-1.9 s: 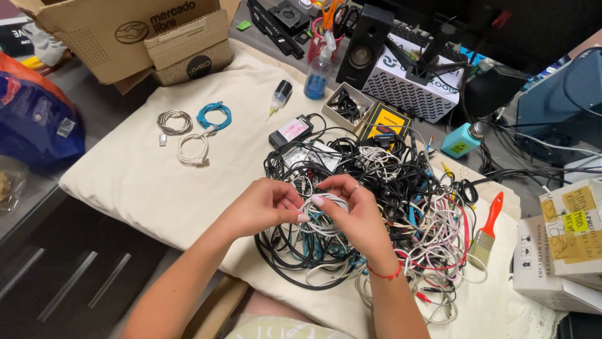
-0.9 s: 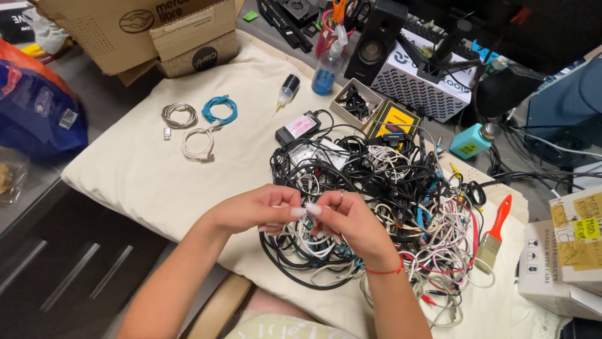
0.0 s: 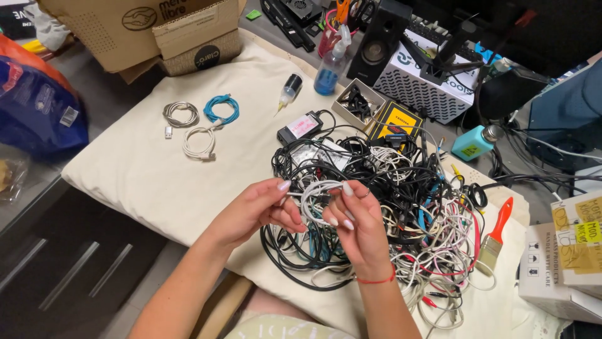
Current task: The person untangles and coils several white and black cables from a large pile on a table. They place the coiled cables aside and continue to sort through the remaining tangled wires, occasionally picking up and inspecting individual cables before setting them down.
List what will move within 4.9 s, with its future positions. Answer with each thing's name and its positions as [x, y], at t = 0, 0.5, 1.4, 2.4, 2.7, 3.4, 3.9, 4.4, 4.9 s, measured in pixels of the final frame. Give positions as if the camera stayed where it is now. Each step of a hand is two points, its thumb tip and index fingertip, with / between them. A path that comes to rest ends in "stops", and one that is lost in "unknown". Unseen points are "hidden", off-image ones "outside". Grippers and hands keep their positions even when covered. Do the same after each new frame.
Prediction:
coiled white cable: [322, 202] [330, 203] [317, 200] [175, 151] [141, 140] stops
left hand: [285, 185]/[289, 203] [316, 242]/[321, 229] [313, 220]/[306, 201] [162, 159]/[161, 154] [132, 143]/[125, 143] [218, 174]/[220, 170] [311, 203]/[314, 194] [392, 225]/[393, 215] [399, 195]/[398, 187]
right hand: [344, 189]/[333, 188] [352, 184]/[346, 184] [341, 191]/[334, 189] [328, 233]/[321, 234] [319, 249]/[314, 250] [357, 265]/[349, 259] [383, 327]/[374, 317] [430, 337]/[423, 326] [436, 242]/[434, 225]

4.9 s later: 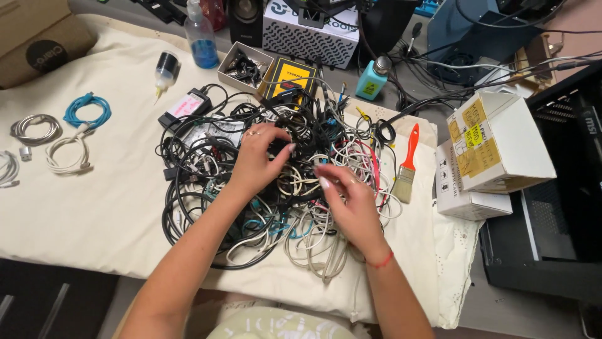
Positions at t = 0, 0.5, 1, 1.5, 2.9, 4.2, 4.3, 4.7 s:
black USB cable: hidden hidden hidden hidden [337, 177] [315, 149] [328, 151] [376, 183]
tangled white cable: [274, 117] [274, 117] [276, 115] [278, 114] [273, 118] [286, 127] [280, 123] [274, 120]
left hand: [293, 148]/[289, 140] [261, 144]/[264, 127] [270, 143]/[277, 119] [289, 150]/[301, 124] [285, 129]/[281, 124] [289, 116]/[278, 138] [267, 104]/[259, 133] [224, 94]/[230, 99]
right hand: [323, 182]/[318, 167] [290, 151]/[296, 131] [303, 140]/[306, 133] [302, 138]/[312, 127] [356, 162]/[356, 152] [315, 141]/[322, 161] [333, 143]/[338, 160] [401, 170]/[400, 185]

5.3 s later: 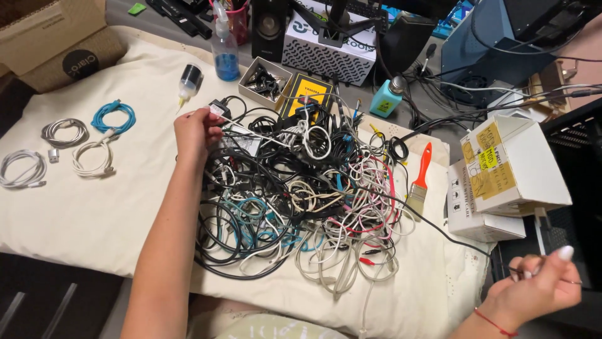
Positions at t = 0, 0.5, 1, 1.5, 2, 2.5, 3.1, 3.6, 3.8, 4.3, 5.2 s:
black USB cable: [437, 231] [418, 243] [437, 240] [369, 286] [308, 137] [309, 132] [305, 136] [309, 137] [316, 136] [354, 141] [303, 153]
tangled white cable: [296, 138] [299, 139] [312, 134] [313, 134] [301, 142] [290, 142] [289, 150] [291, 145] [292, 143] [289, 135] [279, 139]
left hand: [210, 109]/[214, 119] [315, 177]/[339, 160] [282, 141]/[297, 136] [300, 140]/[305, 132] [299, 140]/[305, 133] [284, 136]/[304, 128] [298, 139]/[302, 138] [304, 144]/[303, 138] [293, 135]/[290, 132] [267, 124]/[268, 127] [255, 130]/[258, 129]
right hand: [568, 249]/[547, 267] [463, 238]/[456, 239] outside/[586, 300] [417, 336]/[399, 327] [309, 134]/[309, 124] [313, 125]/[312, 124] [307, 133]/[309, 128] [312, 129]/[312, 137] [322, 128]/[318, 138] [388, 117]/[381, 130] [277, 160]/[301, 159]

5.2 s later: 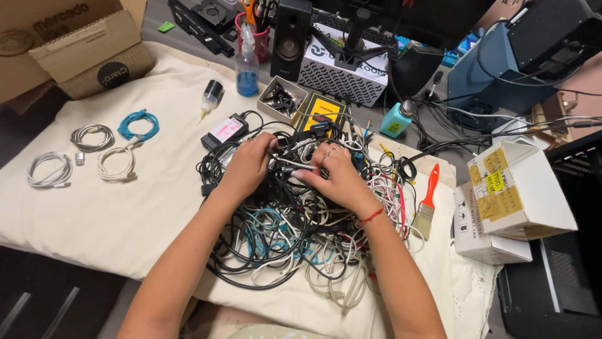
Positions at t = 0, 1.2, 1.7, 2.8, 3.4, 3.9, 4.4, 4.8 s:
black USB cable: [320, 169] [340, 155] [346, 124] [300, 153] [322, 159] [312, 155] [296, 165] [302, 175]
left hand: [274, 145]/[277, 145] [266, 145]/[272, 159] [258, 162]/[261, 170] [278, 180]/[284, 166] [309, 183]/[311, 168] [318, 180]/[320, 180] [271, 124]/[283, 134] [287, 132]/[265, 112]
right hand: [296, 175]/[318, 175] [338, 129]/[351, 124] [363, 119]/[369, 120] [300, 175]/[301, 169] [311, 131]/[316, 130] [306, 150]/[322, 137] [314, 193]/[315, 197] [319, 198]/[325, 207]

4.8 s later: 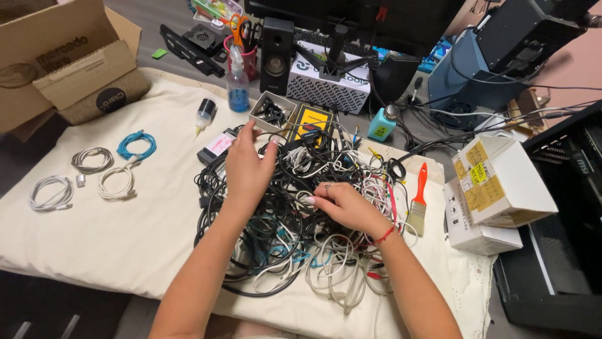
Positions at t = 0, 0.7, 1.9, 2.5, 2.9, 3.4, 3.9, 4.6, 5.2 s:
black USB cable: [293, 179] [301, 181] [246, 174] [268, 187] [296, 204] [296, 270] [363, 253] [334, 158] [332, 162]
left hand: [277, 140]/[255, 123] [289, 143]/[291, 160] [61, 72]/[56, 94] [27, 95]/[45, 124] [106, 165]/[111, 157] [149, 161]/[152, 184] [296, 191]/[316, 181] [334, 182]/[342, 175] [339, 170]/[345, 141]
right hand: [311, 199]/[317, 208] [317, 198]/[323, 191] [396, 207]/[404, 219] [508, 166]/[516, 128] [524, 203]/[518, 173] [452, 275]/[433, 267] [434, 255]/[439, 247] [360, 161]/[351, 175] [328, 214]/[328, 213]

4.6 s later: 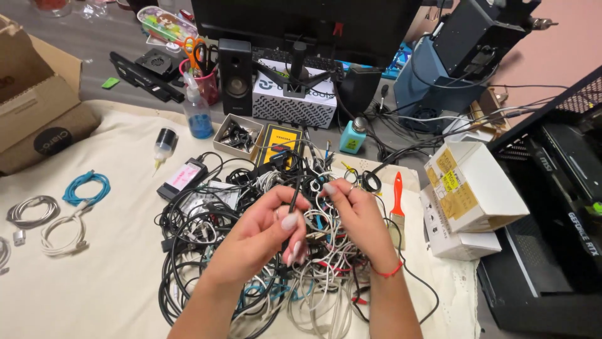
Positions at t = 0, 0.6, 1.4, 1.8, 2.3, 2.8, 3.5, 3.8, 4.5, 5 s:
black USB cable: [299, 188] [298, 191] [325, 239] [342, 241] [314, 181] [294, 182] [308, 204] [329, 211] [330, 209] [326, 222]
left hand: [298, 220]/[307, 210] [304, 203]/[306, 173] [312, 221]/[298, 224] [316, 257]/[309, 261] [297, 191]/[323, 190] [272, 178]/[294, 167] [313, 194]/[315, 198] [333, 219]/[324, 226] [322, 211]/[333, 224] [323, 210]/[333, 226]
right hand: [328, 186]/[321, 200] [301, 245]/[302, 243] [351, 249]/[347, 241] [373, 232]/[374, 230] [339, 192]/[335, 183] [324, 212]/[312, 192] [306, 237]/[326, 243] [345, 229]/[342, 225] [353, 216]/[345, 202] [330, 220]/[341, 214]

